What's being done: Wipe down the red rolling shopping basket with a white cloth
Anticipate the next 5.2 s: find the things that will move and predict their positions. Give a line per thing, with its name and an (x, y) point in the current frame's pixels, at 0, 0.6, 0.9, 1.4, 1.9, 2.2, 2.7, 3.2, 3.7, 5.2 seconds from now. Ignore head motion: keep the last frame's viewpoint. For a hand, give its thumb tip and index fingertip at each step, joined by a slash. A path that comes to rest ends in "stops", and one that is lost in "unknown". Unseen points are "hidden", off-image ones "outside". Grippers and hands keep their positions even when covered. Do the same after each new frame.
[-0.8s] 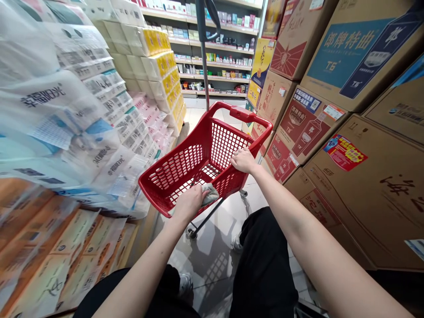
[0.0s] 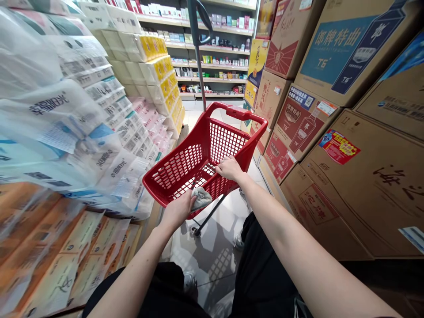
red rolling shopping basket: (206, 161) (210, 159) (211, 160) (212, 158) (211, 158) (211, 159) (213, 162) (213, 161) (212, 158) (220, 157)
white cloth: (199, 199) (215, 190) (200, 204) (202, 198) (199, 203) (201, 202) (198, 202) (192, 193) (203, 194) (216, 193)
left hand: (196, 198)/(192, 198) (213, 188)/(210, 188) (197, 204)/(193, 200) (204, 197)/(202, 184) (192, 205)/(191, 193) (198, 201)/(192, 201) (194, 192)/(194, 196) (188, 187)/(188, 189) (200, 200)/(196, 195) (215, 192)/(209, 205)
right hand: (217, 166)/(221, 172) (222, 166)/(226, 171) (221, 165)/(225, 171) (221, 165)/(224, 170) (221, 165)/(224, 170) (222, 166)/(224, 171) (223, 168)/(226, 172) (222, 166)/(225, 171) (222, 163)/(226, 168) (236, 163)/(238, 168)

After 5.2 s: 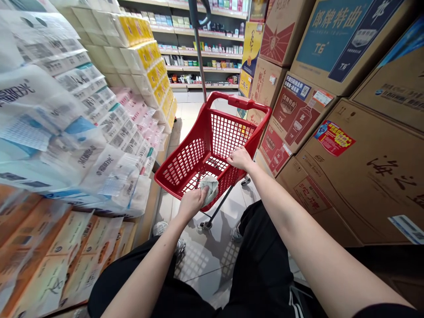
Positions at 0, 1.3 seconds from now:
red rolling shopping basket: (213, 152) (205, 147)
white cloth: (209, 189) (205, 199)
left hand: (207, 188)/(202, 201) (195, 201)/(203, 187)
right hand: (229, 158)/(232, 163) (216, 164)/(213, 161)

